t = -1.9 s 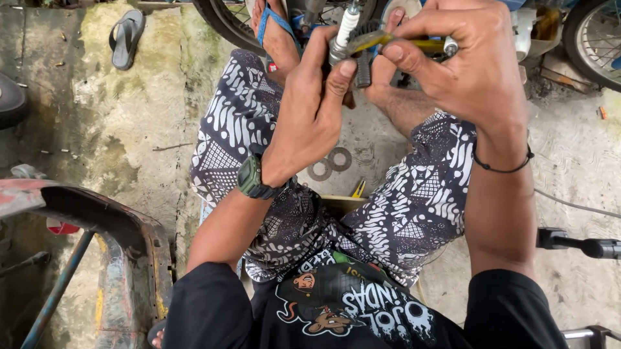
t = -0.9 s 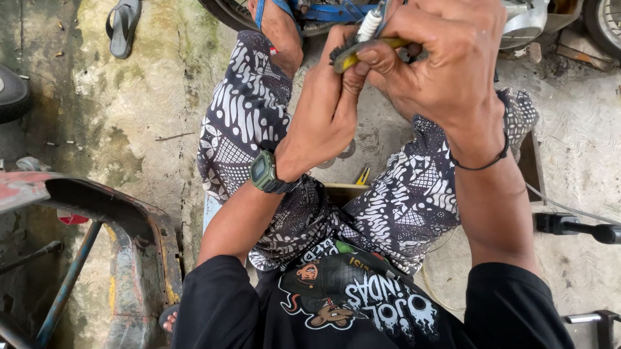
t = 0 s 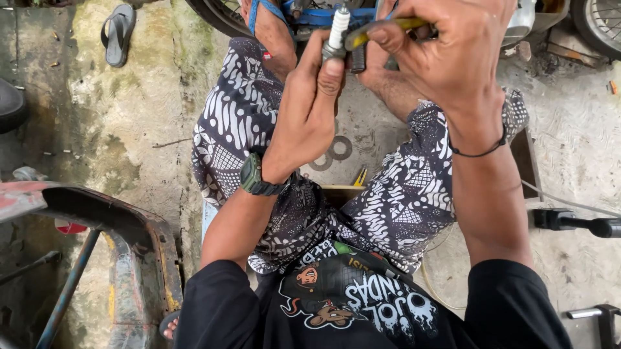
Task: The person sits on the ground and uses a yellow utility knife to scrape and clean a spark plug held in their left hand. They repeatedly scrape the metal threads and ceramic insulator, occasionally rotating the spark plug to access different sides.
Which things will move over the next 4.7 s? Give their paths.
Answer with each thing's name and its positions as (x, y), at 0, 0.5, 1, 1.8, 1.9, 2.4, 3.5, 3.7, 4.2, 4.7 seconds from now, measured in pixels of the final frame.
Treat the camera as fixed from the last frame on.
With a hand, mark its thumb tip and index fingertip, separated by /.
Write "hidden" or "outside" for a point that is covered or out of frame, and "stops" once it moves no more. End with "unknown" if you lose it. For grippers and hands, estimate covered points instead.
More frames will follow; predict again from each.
spark plug with white insulator: (337, 36) (336, 39) (338, 38) (357, 49) (357, 49) (348, 56) (361, 79) (349, 59) (345, 56) (342, 61)
yellow-handled scraping tool: (390, 27) (388, 31) (378, 43) (389, 56) (381, 57) (397, 39) (419, 41) (386, 43) (417, 20) (412, 32)
left hand: (340, 61)/(349, 65) (339, 62)/(347, 68) (343, 64)/(346, 68) (342, 74)/(364, 90) (344, 73)/(364, 90) (339, 79)/(363, 95) (351, 101)/(375, 109) (353, 85)/(358, 92) (347, 79)/(347, 69) (343, 81)/(342, 62)
right hand: (368, 46)/(383, 31) (367, 37)/(387, 26) (351, 66)/(388, 49) (382, 73)/(387, 56) (375, 73)/(383, 56) (381, 58)/(390, 46) (415, 46)/(406, 55) (389, 47)/(393, 59) (396, 27)/(401, 36) (400, 34)/(409, 46)

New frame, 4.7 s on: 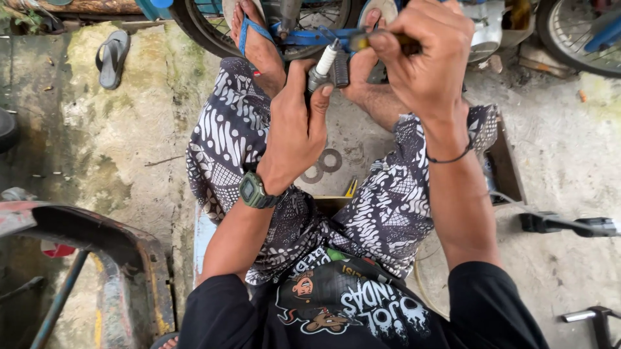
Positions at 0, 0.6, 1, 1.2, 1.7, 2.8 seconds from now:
yellow-handled scraping tool: (384, 41) (386, 49) (370, 40) (391, 38) (381, 52) (366, 62)
right hand: (372, 42)/(384, 54) (375, 52)/(381, 57) (351, 42)/(393, 56) (375, 39)/(394, 55) (362, 54)/(373, 63) (340, 59)/(367, 68)

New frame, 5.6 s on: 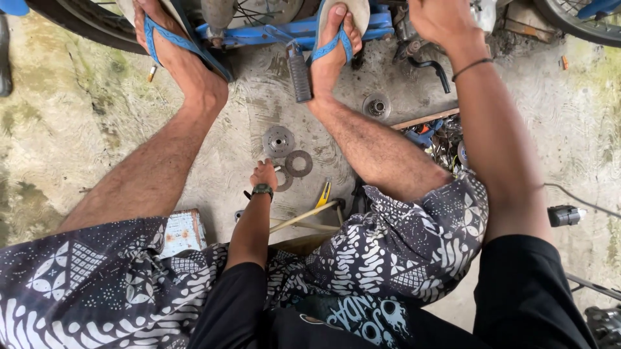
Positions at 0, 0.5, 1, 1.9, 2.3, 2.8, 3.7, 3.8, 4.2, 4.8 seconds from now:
spark plug with white insulator: hidden hidden (302, 120) (340, 258) (338, 301) (386, 323) (385, 306) (382, 290) (368, 256) (376, 279)
yellow-handled scraping tool: hidden hidden hidden (465, 257) (430, 265) (429, 313) (436, 283) (436, 299) (427, 313) (441, 311)
left hand: (269, 172)/(268, 164) (274, 156)/(269, 156) (306, 117)/(307, 116) (338, 283)/(362, 264) (337, 324)/(359, 303) outside/(394, 309) (380, 330)/(397, 295) (383, 316)/(386, 277) (368, 266)/(361, 256) (383, 290)/(365, 278)

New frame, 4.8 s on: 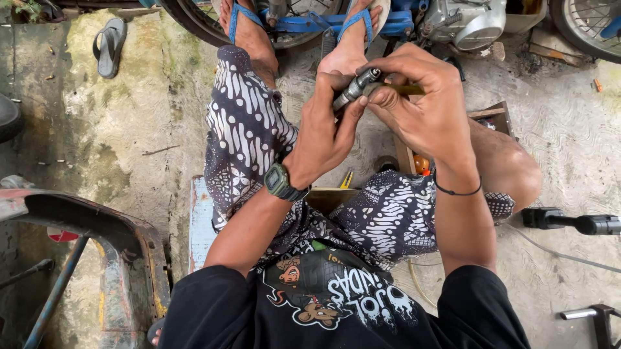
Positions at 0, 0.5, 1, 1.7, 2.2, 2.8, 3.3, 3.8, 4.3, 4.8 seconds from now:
spark plug with white insulator: (356, 88) (359, 91) (355, 86) (357, 105) (354, 80) (351, 89) (358, 84) (354, 86) (358, 82) (361, 87)
yellow-handled scraping tool: (400, 90) (396, 90) (395, 96) (392, 94) (391, 94) (387, 90) (395, 89) (396, 90) (396, 85) (396, 92)
left hand: (361, 99)/(349, 90) (343, 93)/(357, 102) (354, 99)/(350, 83) (356, 97)/(341, 124) (351, 90)/(350, 90) (354, 97)/(341, 87) (352, 90)/(354, 96) (352, 94)/(348, 85) (359, 96)/(347, 90) (344, 85)/(360, 102)
right hand: (365, 93)/(364, 67) (370, 106)/(357, 71) (363, 99)/(356, 65) (376, 109)/(360, 82) (358, 91)/(352, 63) (364, 94)/(359, 69) (373, 92)/(363, 67) (367, 90)/(365, 69) (374, 85)/(369, 57) (363, 92)/(365, 73)

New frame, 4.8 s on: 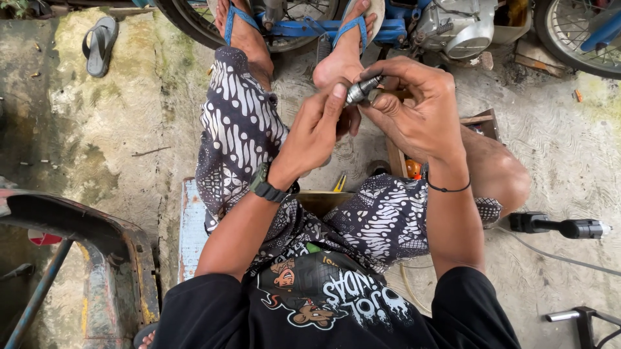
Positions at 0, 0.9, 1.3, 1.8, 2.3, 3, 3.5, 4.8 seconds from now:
spark plug with white insulator: (359, 91) (359, 100) (363, 98) (356, 87) (352, 109) (357, 85) (362, 110) (355, 96)
yellow-handled scraping tool: (393, 96) (394, 99) (399, 100) (394, 93) (390, 101) (388, 94) (394, 103) (382, 103)
left hand: (343, 89)/(358, 105) (343, 100)/(364, 97) (355, 106)/(365, 104) (353, 101)/(347, 101) (348, 93)/(347, 131) (357, 101)/(345, 93) (357, 103)/(370, 125) (353, 112)/(343, 102)
right hand: (361, 95)/(362, 77) (378, 114)/(372, 78) (360, 112)/(361, 79) (364, 98)/(364, 67) (376, 111)/(368, 80) (364, 94)/(356, 69) (380, 109)/(360, 88) (366, 104)/(346, 86)

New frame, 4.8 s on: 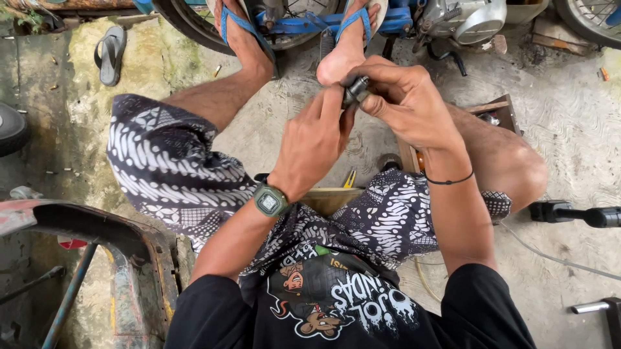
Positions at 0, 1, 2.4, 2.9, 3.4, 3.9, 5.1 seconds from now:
spark plug with white insulator: (354, 92) (359, 110) (285, 119) (279, 127) (273, 118) (313, 170) (233, 117)
yellow-handled scraping tool: (381, 98) (393, 101) (314, 111) (303, 120) (297, 117) (292, 125) (361, 135)
left hand: (353, 108)/(342, 99) (352, 97)/(357, 135) (288, 130)/(286, 127) (271, 130)/(285, 144) (273, 127)/(277, 130) (301, 155)/(306, 191) (217, 104)/(244, 137)
right hand: (364, 100)/(343, 82) (383, 106)/(357, 89) (300, 117)/(292, 106) (289, 129)/(277, 113) (280, 122)/(270, 107) (287, 133)/(271, 124) (342, 123)/(345, 123)

